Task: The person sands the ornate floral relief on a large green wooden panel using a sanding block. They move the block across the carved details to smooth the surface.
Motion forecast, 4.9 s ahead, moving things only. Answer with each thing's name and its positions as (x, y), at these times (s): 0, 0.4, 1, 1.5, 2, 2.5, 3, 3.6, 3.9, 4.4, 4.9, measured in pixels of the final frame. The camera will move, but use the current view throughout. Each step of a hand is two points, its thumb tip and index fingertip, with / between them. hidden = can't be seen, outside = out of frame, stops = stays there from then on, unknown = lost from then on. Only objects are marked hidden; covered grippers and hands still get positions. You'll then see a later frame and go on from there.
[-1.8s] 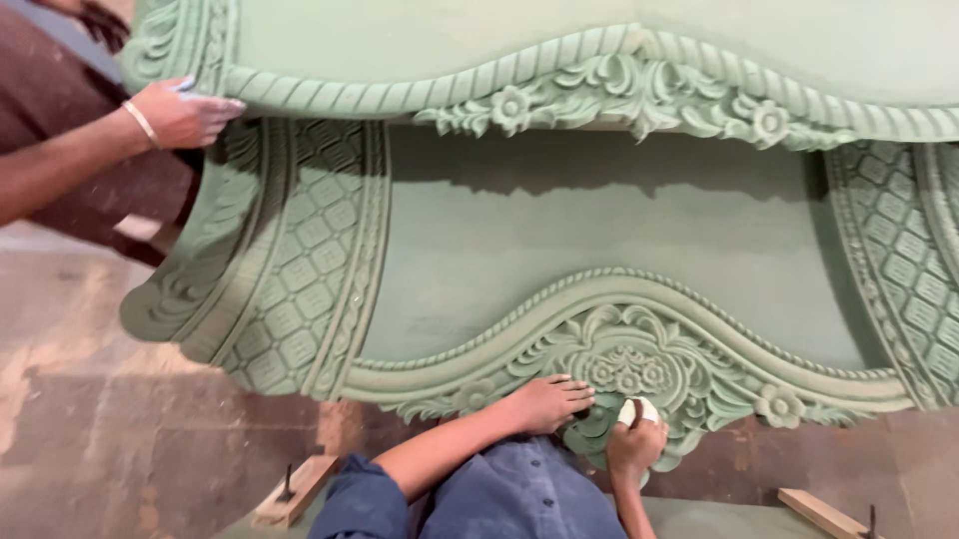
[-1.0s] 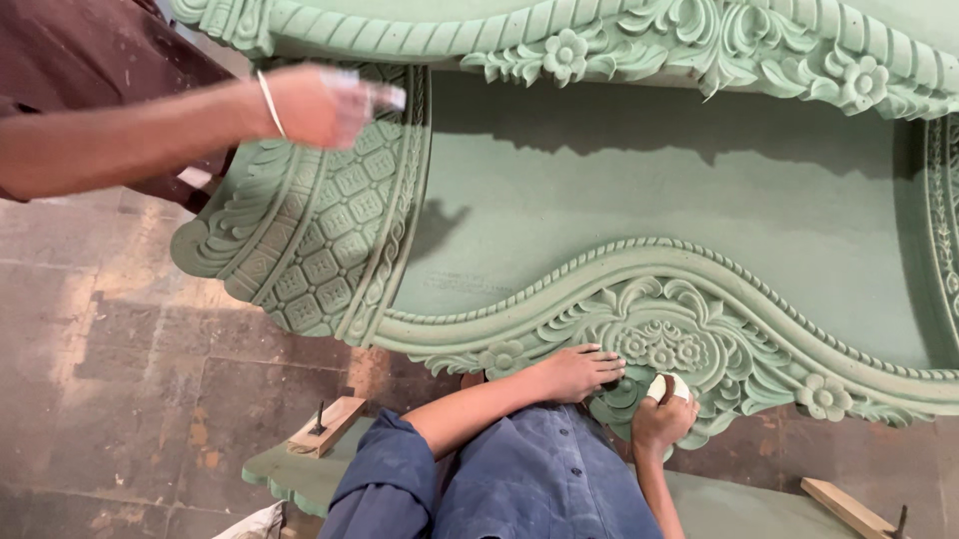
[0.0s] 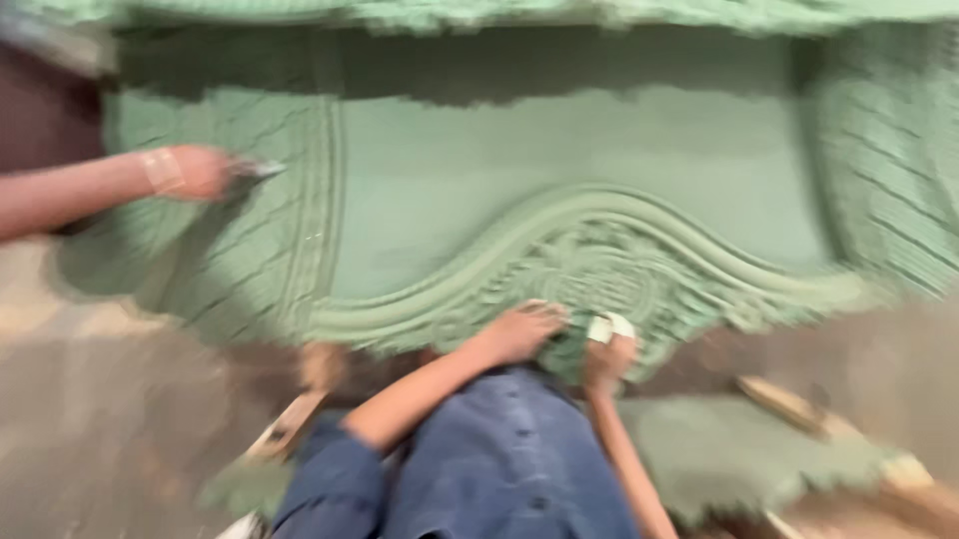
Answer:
left hand: (543, 346)/(568, 325) (543, 347)/(563, 325) (549, 350)/(570, 328) (547, 354)/(571, 331) (544, 350)/(558, 323) (544, 350)/(552, 316) (558, 342)/(550, 323) (549, 352)/(558, 315) (551, 351)/(560, 313) (550, 353)/(560, 316) (547, 316)/(545, 278)
right hand: (603, 327)/(611, 318) (601, 334)/(604, 317) (608, 338)/(612, 323) (906, 257)/(913, 249) (586, 319)/(584, 313) (429, 321)/(430, 316) (524, 296)/(518, 284) (567, 318)/(564, 303) (570, 319)/(564, 303) (570, 322)/(566, 305) (589, 301)/(591, 281)

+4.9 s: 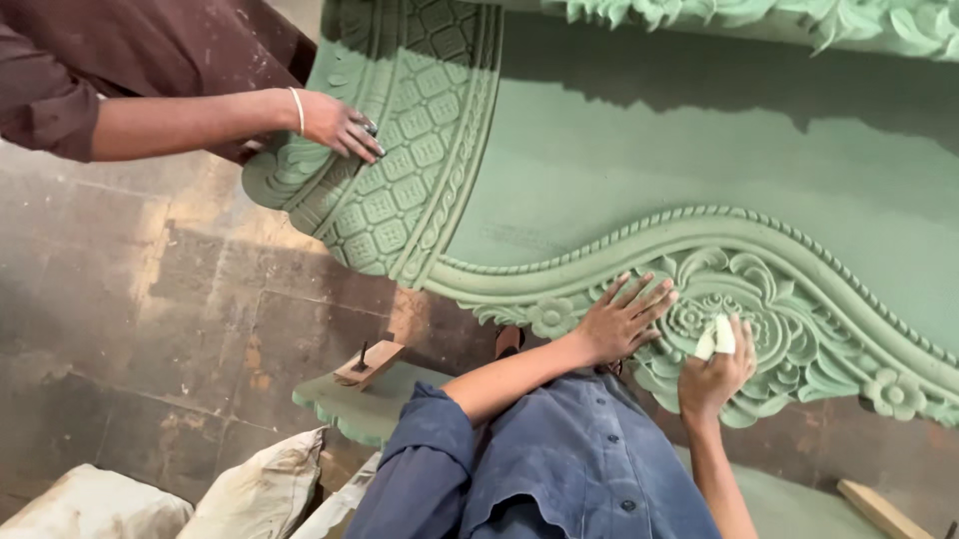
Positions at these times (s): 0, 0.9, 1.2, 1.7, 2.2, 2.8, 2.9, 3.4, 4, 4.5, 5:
left hand: (655, 329)/(670, 291) (414, 205)/(381, 191) (445, 220)/(415, 201) (633, 324)/(641, 285) (631, 333)/(643, 292) (638, 330)/(640, 290) (638, 331)/(637, 291) (644, 339)/(642, 304) (658, 334)/(657, 300) (673, 332)/(676, 303) (661, 327)/(666, 303)
right hand: (707, 330)/(718, 311) (683, 352)/(692, 327) (684, 352)/(694, 328) (685, 344)/(691, 325) (681, 343)/(687, 320) (688, 326)/(692, 314) (698, 325)/(702, 314) (695, 322)/(699, 303) (708, 328)/(705, 311) (720, 333)/(715, 314) (707, 326)/(706, 313)

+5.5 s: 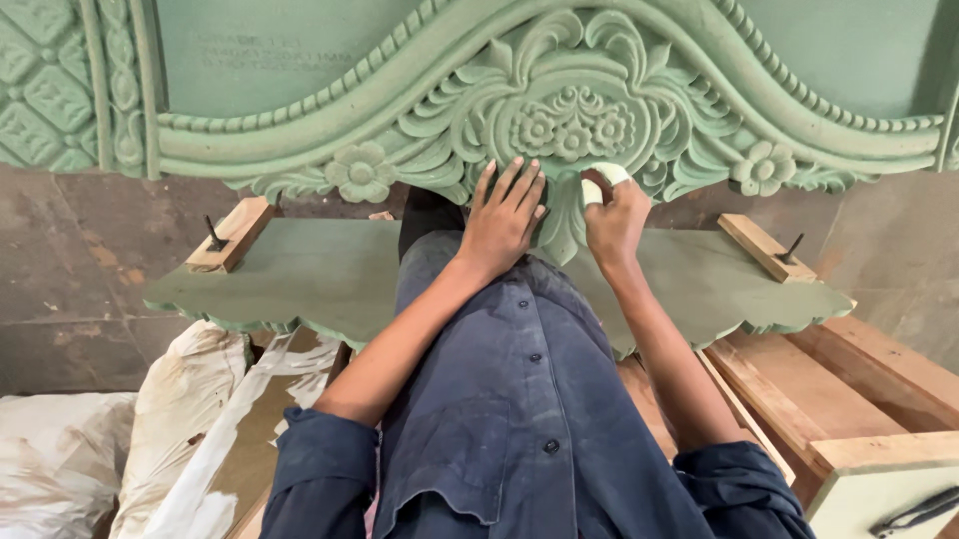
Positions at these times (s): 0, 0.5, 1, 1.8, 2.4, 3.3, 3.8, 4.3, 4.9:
small folded piece of brown sandpaper: hidden hidden (585, 183) (581, 153) (568, 187) (592, 149) (606, 126) (601, 146) (644, 133)
left hand: (540, 211)/(539, 177) (539, 213)/(537, 176) (540, 207)/(535, 175) (591, 162)/(578, 161) (558, 191)/(567, 193) (559, 198)/(576, 166) (557, 199)/(577, 170) (563, 185)/(583, 156) (560, 184)/(576, 154)
right hand: (591, 186)/(592, 172) (574, 179)/(574, 169) (586, 189)/(584, 173) (646, 208)/(648, 197) (560, 243)/(583, 202) (604, 174)/(625, 139) (590, 173)/(623, 139) (592, 184)/(625, 151) (587, 157)/(634, 122)

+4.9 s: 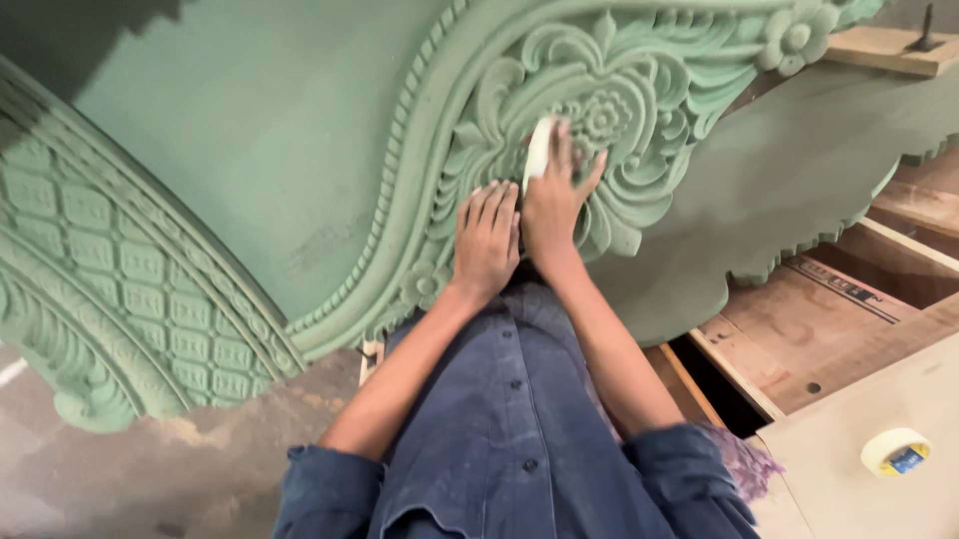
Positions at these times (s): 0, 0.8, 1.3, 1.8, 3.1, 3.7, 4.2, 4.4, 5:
small folded piece of brown sandpaper: (573, 131) (617, 80) hidden hidden (518, 119) (509, 131) (530, 129) hidden hidden
left hand: (515, 224)/(513, 192) (512, 222)/(490, 179) (503, 207)/(478, 166) (480, 206)/(462, 172) (531, 124)/(508, 122) (516, 135)/(501, 139) (505, 154)/(528, 123) (516, 159)/(526, 123) (468, 207)/(440, 206)
right hand: (536, 181)/(552, 132) (537, 139)/(552, 88) (493, 167)/(499, 116) (487, 160)/(504, 113) (583, 141)/(593, 119) (583, 134)/(590, 116) (567, 144)/(579, 126) (558, 152)/(577, 129) (418, 200)/(415, 178)

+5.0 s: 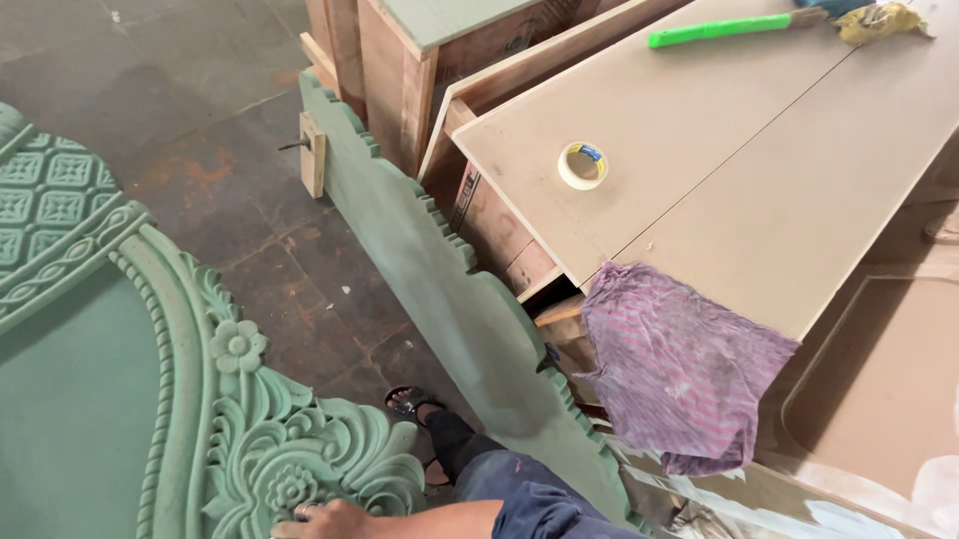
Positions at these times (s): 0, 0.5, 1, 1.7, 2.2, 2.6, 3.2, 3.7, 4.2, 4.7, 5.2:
small folded piece of brown sandpaper: hidden hidden hidden hidden hidden (280, 431) (253, 434) (236, 426) (253, 443) (270, 461) (264, 456)
right hand: outside/(278, 534) outside outside (347, 513)/(329, 483) (338, 449)/(326, 418) (303, 427)/(292, 398) (292, 426)/(280, 397) (290, 431)/(277, 401) (291, 433)/(276, 401) (296, 426)/(278, 396) (299, 424)/(285, 392)

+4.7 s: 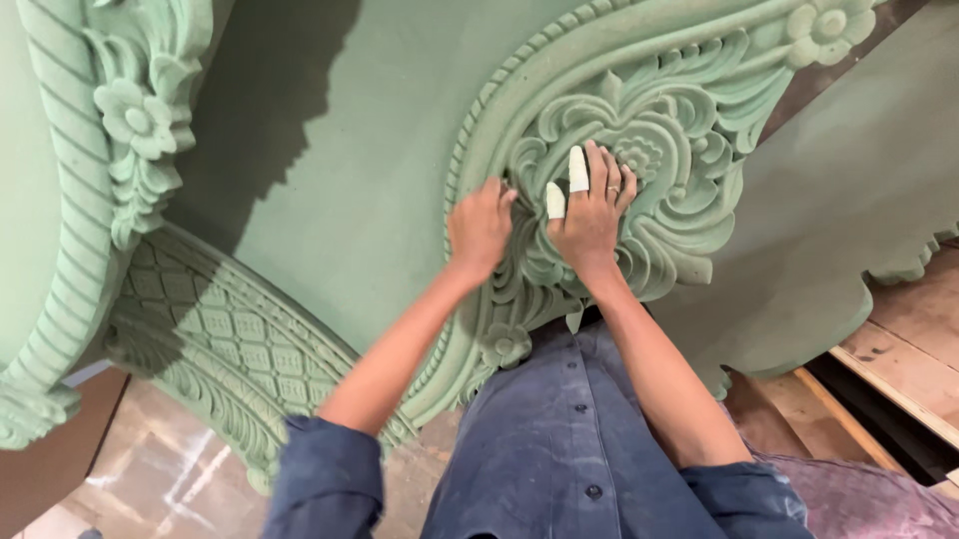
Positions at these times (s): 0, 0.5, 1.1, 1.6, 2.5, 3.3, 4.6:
small folded piece of brown sandpaper: (506, 184) (502, 175) (500, 227) hidden hidden hidden hidden
left hand: (514, 190)/(504, 190) (505, 181)/(496, 184) (514, 221)/(507, 231) (523, 236)/(506, 205) (545, 267)/(517, 224) (554, 289)/(533, 248) (613, 273)/(604, 226)
right hand: (556, 188)/(581, 153) (556, 188)/(583, 156) (557, 189)/(582, 153) (555, 191)/(580, 157) (566, 183)/(585, 152) (580, 177)/(592, 150) (672, 265)/(674, 240)

